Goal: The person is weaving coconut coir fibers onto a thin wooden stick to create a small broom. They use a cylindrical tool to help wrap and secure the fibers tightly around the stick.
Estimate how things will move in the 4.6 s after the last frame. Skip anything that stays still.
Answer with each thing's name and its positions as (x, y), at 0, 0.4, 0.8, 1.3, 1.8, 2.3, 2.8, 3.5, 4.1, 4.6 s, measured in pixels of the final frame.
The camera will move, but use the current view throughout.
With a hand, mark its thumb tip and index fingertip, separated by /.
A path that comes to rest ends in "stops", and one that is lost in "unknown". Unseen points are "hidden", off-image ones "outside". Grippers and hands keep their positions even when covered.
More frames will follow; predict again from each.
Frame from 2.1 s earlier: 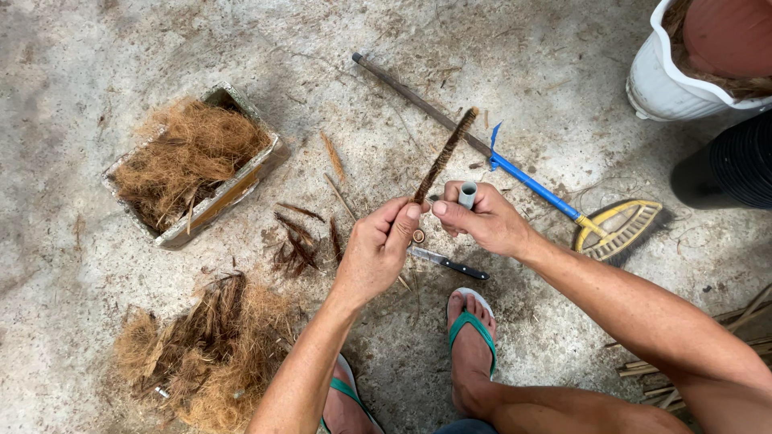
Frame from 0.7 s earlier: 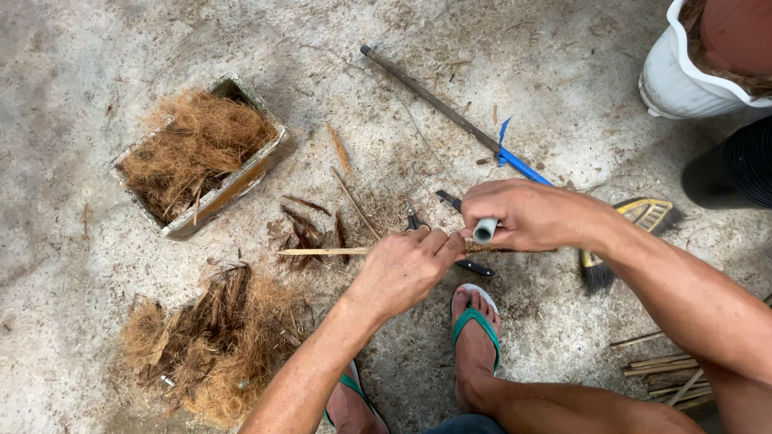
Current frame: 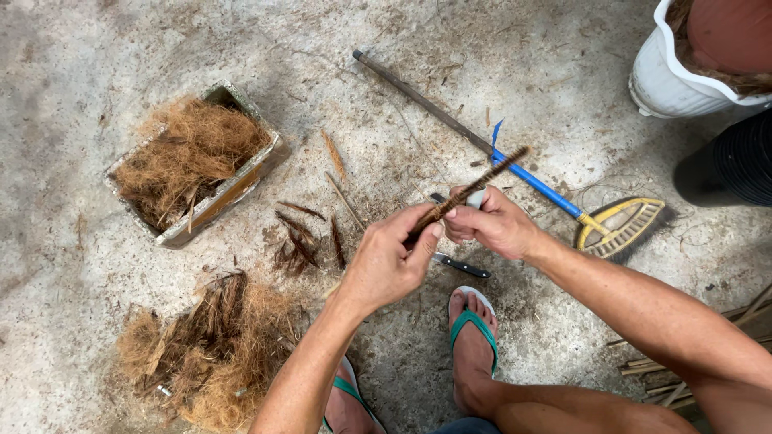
coir-wrapped wooden stick: (431, 218) (409, 192) (393, 188) (451, 242) (419, 201) (389, 184) (456, 250) (398, 185) (399, 186) (414, 198)
gray tube spool with black thread: (475, 199) (456, 244) (440, 281) (469, 224) (468, 186) (426, 277) (468, 218) (462, 216) (451, 246) (439, 272)
left hand: (436, 233)/(439, 217) (406, 207)/(402, 199) (390, 198)/(392, 197) (426, 247)/(440, 241) (416, 216)/(408, 218) (387, 194)/(388, 207) (421, 255)/(430, 267) (392, 197)/(388, 195) (396, 195)/(386, 198) (413, 207)/(403, 205)
right hand: (453, 212)/(461, 224) (429, 242)/(457, 243) (444, 268)/(449, 259) (447, 219)/(463, 220) (444, 201)/(466, 213) (431, 270)/(445, 261) (459, 235)/(474, 230) (431, 225)/(464, 233) (428, 246)/(463, 239) (446, 255)/(453, 249)

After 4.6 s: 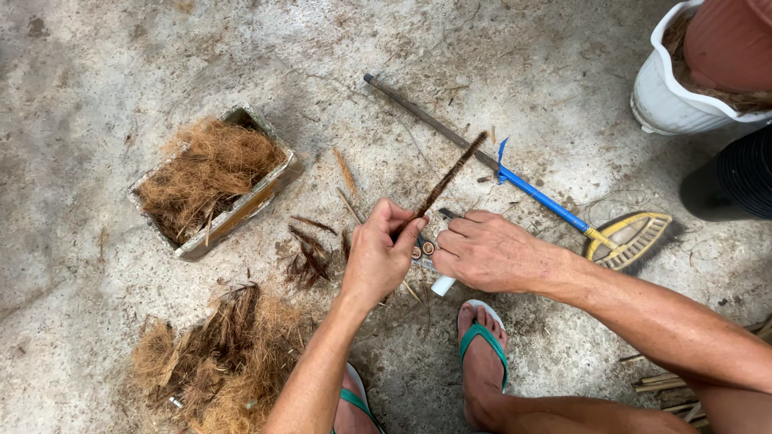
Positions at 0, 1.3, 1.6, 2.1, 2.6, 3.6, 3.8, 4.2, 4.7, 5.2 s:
coir-wrapped wooden stick: (421, 212) (425, 197) (447, 193) (431, 169) (421, 164) (527, 186) (496, 209) (446, 224) (370, 209) (378, 227)
gray tube spool with black thread: (445, 283) (470, 200) (495, 199) (488, 168) (488, 160) (600, 206) (555, 228) (520, 233) (425, 288) (405, 319)
left hand: (420, 221)/(410, 219) (426, 219)/(417, 215) (429, 223)/(436, 214) (419, 187)/(448, 193) (410, 193)/(441, 191) (502, 241)/(474, 168) (498, 253)/(487, 210) (443, 250)/(451, 238) (373, 231)/(372, 222) (364, 247)/(357, 225)
right hand: (452, 267)/(458, 261) (433, 209)/(419, 203) (454, 210)/(443, 212) (437, 181)/(431, 193) (425, 182)/(423, 195) (542, 199)/(520, 182) (502, 230)/(475, 211) (487, 228)/(465, 201) (386, 284)/(415, 286) (402, 306)/(415, 300)

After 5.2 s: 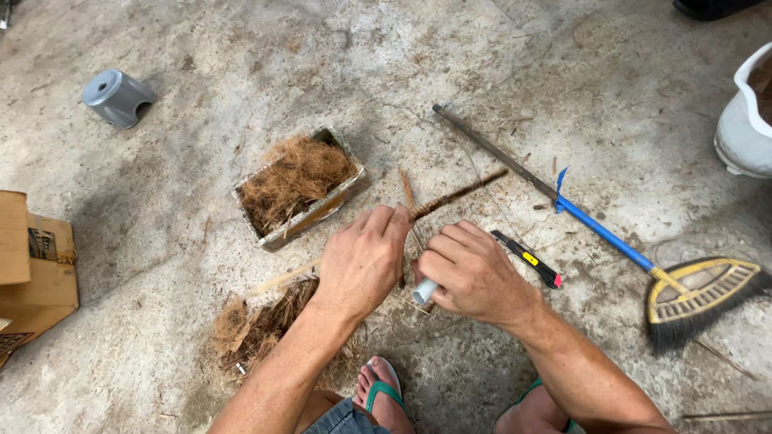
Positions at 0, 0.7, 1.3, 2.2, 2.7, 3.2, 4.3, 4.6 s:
coir-wrapped wooden stick: (415, 215) (428, 228) (407, 206) (433, 217) (435, 228) (438, 224) (442, 219) (445, 220)
gray tube spool with black thread: (426, 289) (464, 222) (449, 250) (483, 221) (497, 226) stops
left hand: (401, 229)/(399, 212) (422, 249)/(434, 243) (403, 218)/(409, 212) (429, 237)/(429, 221) (439, 243)/(436, 229) (443, 240)/(443, 220) (436, 240)/(436, 216) (430, 226)/(435, 220)
right hand: (425, 279)/(435, 272) (446, 226)/(448, 255) (428, 251)/(435, 254) (441, 230)/(443, 221) (454, 226)/(459, 228) (458, 223)/(464, 225) (453, 226)/(448, 224) (458, 226)/(450, 222)

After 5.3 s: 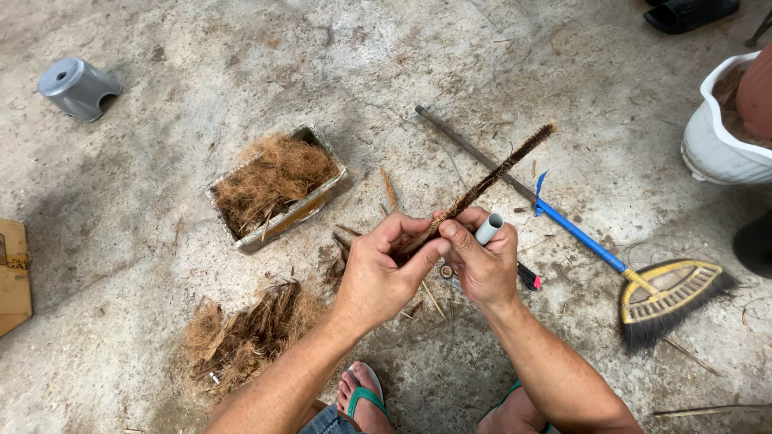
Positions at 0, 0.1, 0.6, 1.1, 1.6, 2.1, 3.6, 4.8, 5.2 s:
coir-wrapped wooden stick: (437, 224) (436, 222) (402, 204) (412, 230) (427, 258) (385, 213) (392, 220) (388, 209) (384, 225)
gray tube spool with black thread: (487, 229) (484, 229) (485, 247) (426, 303) (464, 226) (418, 277) (412, 293) (423, 268) (404, 311)
left hand: (436, 245)/(431, 232) (435, 244)/(431, 231) (402, 216)/(395, 214) (388, 239)/(393, 236) (421, 276)/(423, 273) (383, 229)/(379, 229) (385, 231)/(385, 230) (387, 222)/(381, 217) (368, 234)/(376, 241)
right hand: (452, 228)/(443, 222) (449, 229)/(439, 222) (455, 238)/(453, 255) (420, 289)/(433, 287) (441, 244)/(454, 251) (391, 268)/(417, 274) (404, 277)/(418, 281) (396, 267)/(424, 270) (405, 289)/(415, 290)

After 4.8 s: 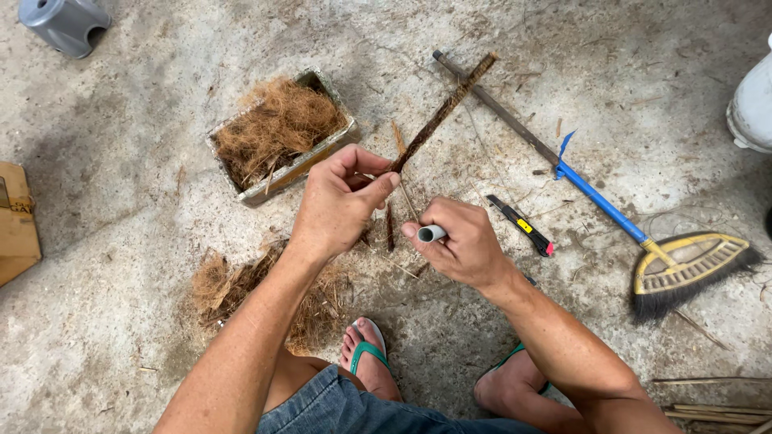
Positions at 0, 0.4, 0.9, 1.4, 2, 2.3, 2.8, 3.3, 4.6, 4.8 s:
coir-wrapped wooden stick: (396, 166) (390, 184) (423, 284) (407, 187) (409, 221) (429, 259) (423, 180) (426, 184) (441, 185) (446, 180)
gray tube spool with black thread: (432, 234) (408, 277) (478, 215) (456, 199) (421, 268) (468, 216) (479, 200) (486, 199) (495, 201) (499, 199)
left hand: (394, 181)/(387, 175) (372, 193)/(381, 201) (412, 282)/(413, 285) (398, 205)/(398, 192) (382, 220)/(395, 234) (411, 265)/(413, 266) (409, 194)/(406, 179) (410, 193)/(415, 186) (427, 195)/(435, 212) (438, 194)/(448, 188)
right hand: (402, 231)/(433, 236) (410, 254)/(421, 256) (446, 250)/(475, 236) (431, 208)/(445, 221) (415, 253)/(430, 253) (437, 245)/(460, 241) (440, 197)/(446, 160) (443, 193)/(436, 182) (449, 194)/(435, 176) (454, 189)/(443, 177)

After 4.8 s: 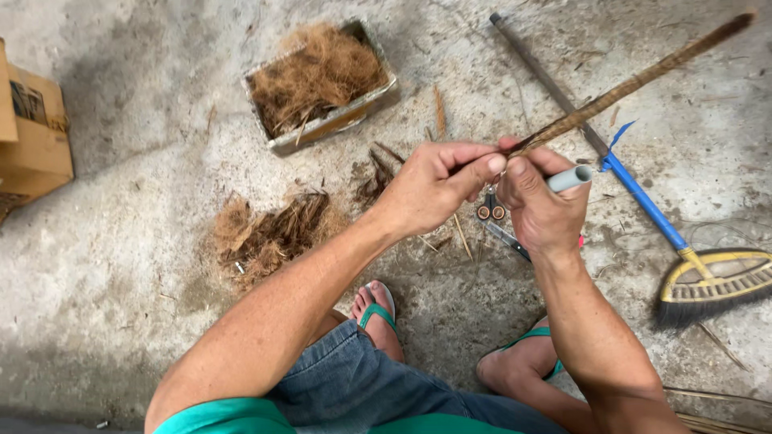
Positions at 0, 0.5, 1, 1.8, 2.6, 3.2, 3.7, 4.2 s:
coir-wrapped wooden stick: (510, 152) (510, 147) (509, 151) (511, 170) (535, 239) (531, 223) (455, 120) (476, 137)
gray tube spool with black thread: (567, 180) (568, 172) (563, 174) (558, 165) (548, 164) (535, 145) (517, 157) (530, 136)
left hand: (500, 166)/(510, 161) (497, 162)/(508, 158) (490, 160)/(511, 165) (499, 191)/(508, 180) (520, 254)/(530, 238) (520, 243)/(536, 200) (459, 139)/(440, 75) (466, 153)/(474, 105)
right hand: (518, 163)/(506, 148) (516, 159)/(503, 146) (514, 169)/(498, 157) (534, 160)/(514, 165) (515, 167)/(501, 169) (523, 140)/(504, 162) (552, 142)/(516, 150) (543, 151)/(545, 124)

